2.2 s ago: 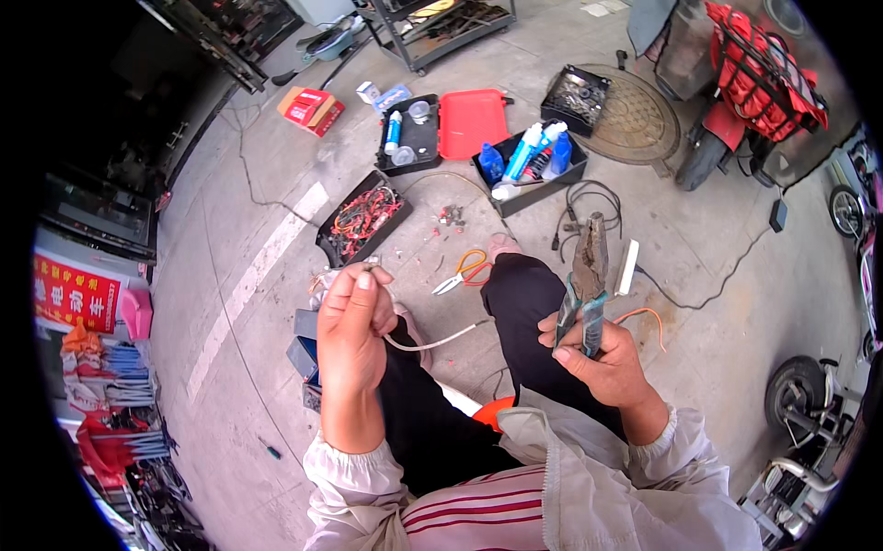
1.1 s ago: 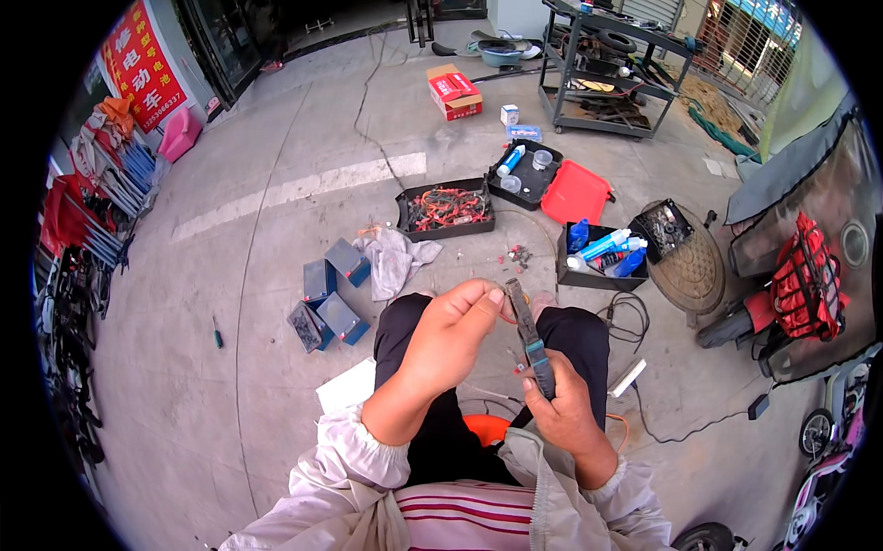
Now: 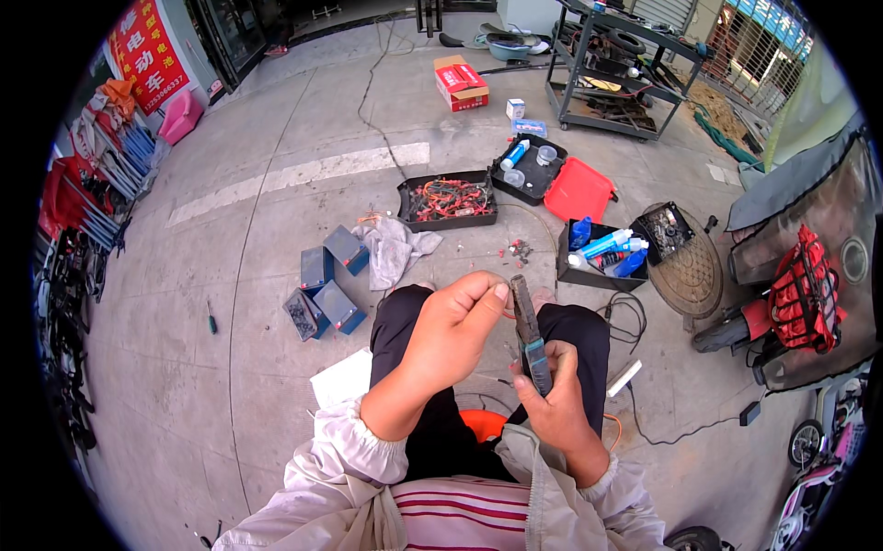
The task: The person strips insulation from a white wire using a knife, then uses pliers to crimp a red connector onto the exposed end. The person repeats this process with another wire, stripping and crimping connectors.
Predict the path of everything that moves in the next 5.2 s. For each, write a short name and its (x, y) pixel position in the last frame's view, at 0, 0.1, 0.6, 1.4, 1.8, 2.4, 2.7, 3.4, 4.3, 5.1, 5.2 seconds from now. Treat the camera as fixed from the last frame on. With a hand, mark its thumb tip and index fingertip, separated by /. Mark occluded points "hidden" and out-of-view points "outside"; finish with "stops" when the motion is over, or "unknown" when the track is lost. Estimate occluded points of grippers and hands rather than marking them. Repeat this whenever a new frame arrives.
pliers with teal and black handles: (531, 337) (532, 338) (522, 337) (526, 338) (543, 337) (539, 340) (539, 343) (525, 339) (617, 304) hidden hidden
long white wire: (483, 377) (483, 376) (479, 378) (473, 379) (434, 383) (434, 384) (439, 380) (445, 378) (473, 211) (457, 211) (461, 206)
left hand: (503, 289)/(510, 306) (504, 291)/(509, 307) (501, 291)/(504, 302) (496, 287)/(504, 305) (493, 293)/(498, 311) (493, 294)/(496, 310) (495, 299)/(490, 313) (489, 292)/(492, 306) (418, 198)/(430, 197) (415, 216)/(421, 214) (419, 210)/(424, 208)
right hand: (520, 377)/(529, 363) (516, 376)/(527, 364) (503, 382)/(505, 367) (517, 385)/(534, 326) (546, 386)/(554, 325) (545, 387)/(548, 336) (536, 386)/(540, 369) (522, 382)/(528, 351) (607, 322)/(610, 323) (547, 304)/(547, 307) (537, 295)/(537, 297)

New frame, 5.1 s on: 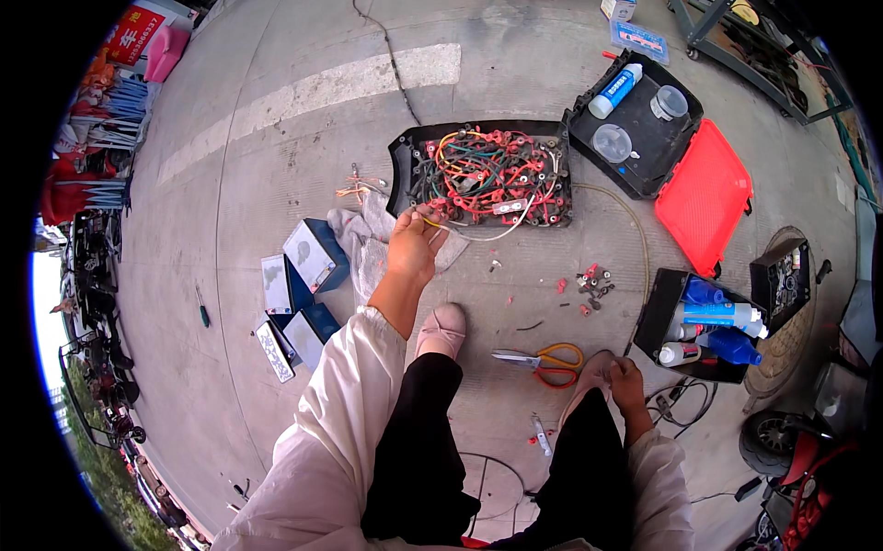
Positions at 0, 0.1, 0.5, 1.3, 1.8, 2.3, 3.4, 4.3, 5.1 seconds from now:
long white wire: (491, 238) (503, 223) (508, 217) (516, 220) stops
left hand: (417, 211)/(429, 207) (425, 197)/(436, 192) (447, 214)/(459, 215) (449, 242)/(440, 217) (491, 230)/(495, 206) (494, 228)/(494, 202) (533, 224)/(534, 203) (547, 204)/(543, 195) (557, 154)/(557, 164)
right hand: (613, 363)/(611, 361) (603, 357)/(602, 353) (594, 375)/(592, 371) stops

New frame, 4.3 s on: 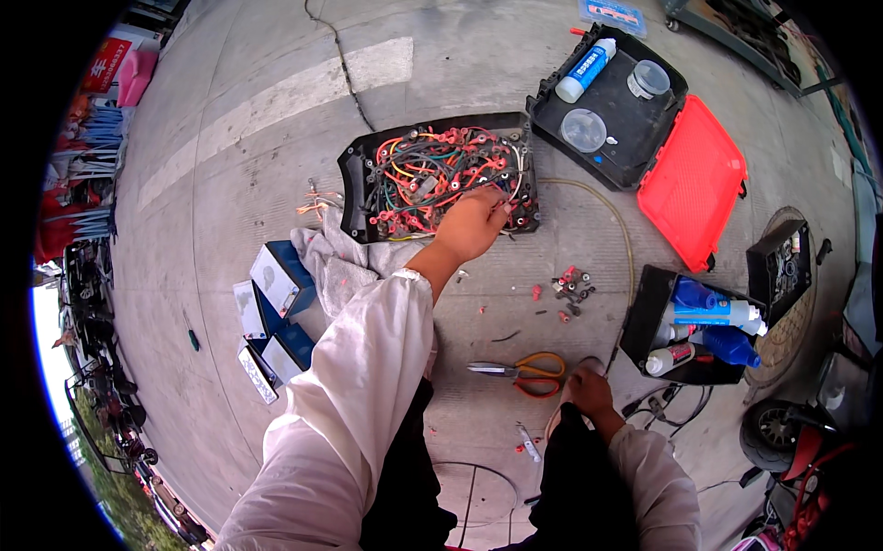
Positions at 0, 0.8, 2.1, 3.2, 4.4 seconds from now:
short white wire with terminal ends: hidden hidden (465, 198) (460, 226) (519, 333)
left hand: (509, 208)/(505, 197) (519, 149)/(522, 159) (445, 168)/(458, 161) (467, 189)/(470, 186) (531, 341)/(534, 331)
right hand: (571, 377)/(574, 377) (571, 380)/(572, 379) (571, 380)/(573, 378) (572, 378)/(574, 377) (550, 348)/(550, 340)

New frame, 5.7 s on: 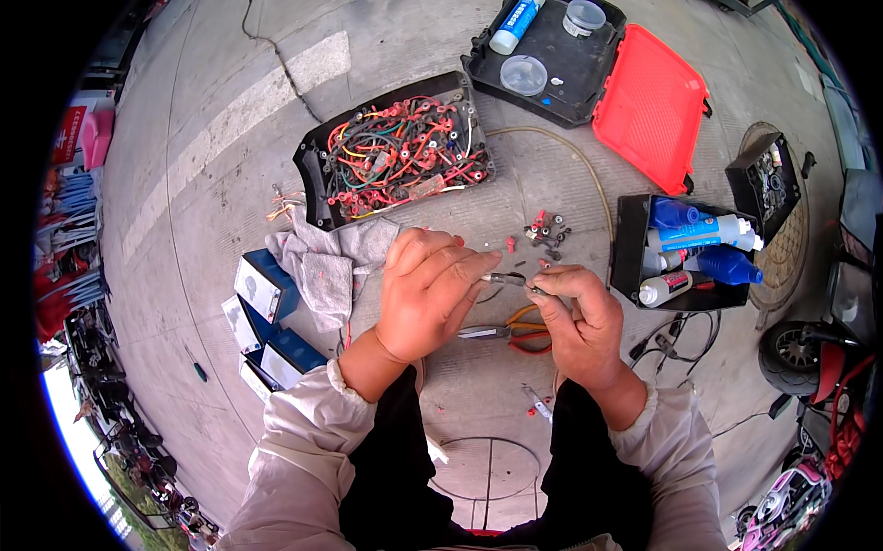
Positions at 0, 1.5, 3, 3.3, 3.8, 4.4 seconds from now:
short white wire with terminal ends: (490, 278) (476, 306) (474, 276) (505, 287) (500, 269) (502, 271)
orange-handled scissors: (510, 331) (510, 331) (516, 322) (529, 316) (544, 303) (532, 307)
left hand: (480, 283)/(494, 262) (475, 289)/(485, 291) (475, 279)/(479, 287) (497, 293)/(499, 300) (500, 272)/(504, 276) (496, 267)/(499, 269)
right hand: (535, 297)/(539, 285) (569, 456)/(574, 458) (513, 320)/(515, 350) (529, 302)/(520, 341) (525, 302)/(531, 330) (528, 292)/(522, 337)

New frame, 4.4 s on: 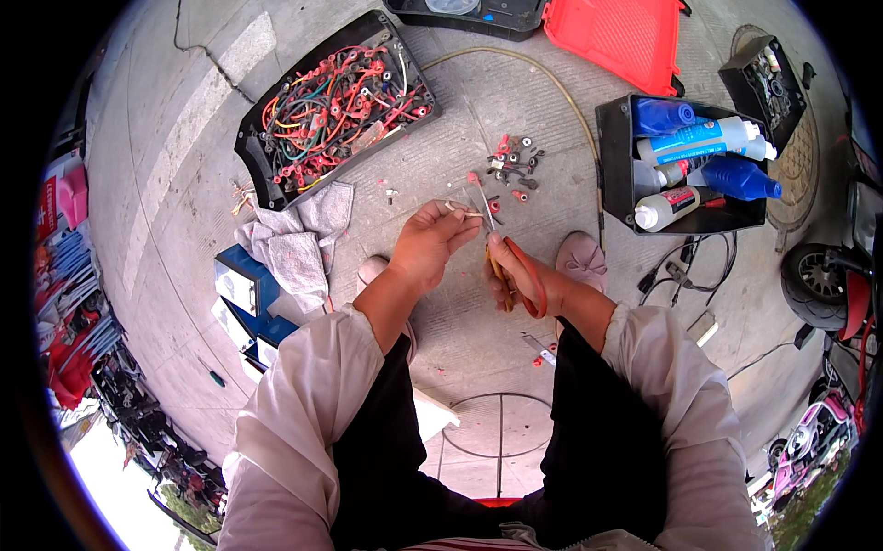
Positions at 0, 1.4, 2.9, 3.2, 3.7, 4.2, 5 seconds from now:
short white wire with terminal ends: (465, 212) (475, 224) stops
orange-handled scissors: (501, 248) (499, 281) stops
left hand: (457, 209)/(462, 210) (466, 218)/(470, 217) (482, 233)/(488, 238) (480, 233)/(490, 236) (481, 233)/(487, 236) (475, 225)/(480, 227) (473, 227)/(483, 220)
right hand: (496, 232)/(501, 283) (488, 237)/(484, 238) (493, 228)/(492, 223) (487, 228)/(489, 227) (489, 222)/(486, 229) (492, 215)/(486, 216) (489, 230)/(486, 229)

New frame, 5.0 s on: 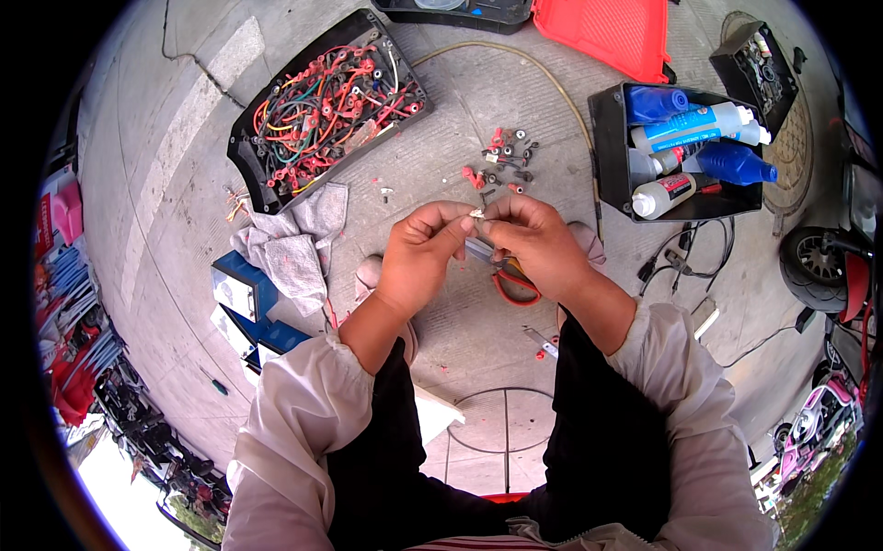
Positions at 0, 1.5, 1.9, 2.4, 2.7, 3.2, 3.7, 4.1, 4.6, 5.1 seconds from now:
short white wire with terminal ends: (476, 215) (472, 213) (467, 214) (453, 208) (457, 212) (462, 226) (456, 222) stops
left hand: (470, 222)/(480, 214) (452, 208)/(459, 206) (460, 217)/(465, 208) (438, 197)/(446, 199) (440, 199)/(450, 204) (458, 211)/(463, 221) (442, 209)/(452, 214) (444, 206)/(453, 211) (448, 208)/(454, 206) (429, 200)/(428, 196)
right hand: (487, 224)/(484, 223) (490, 224)/(495, 226) (478, 236)/(483, 238) (484, 230)/(492, 219) (485, 232)/(490, 218) (486, 243)/(485, 232) (493, 239)/(494, 224) (486, 243)/(490, 228) stops

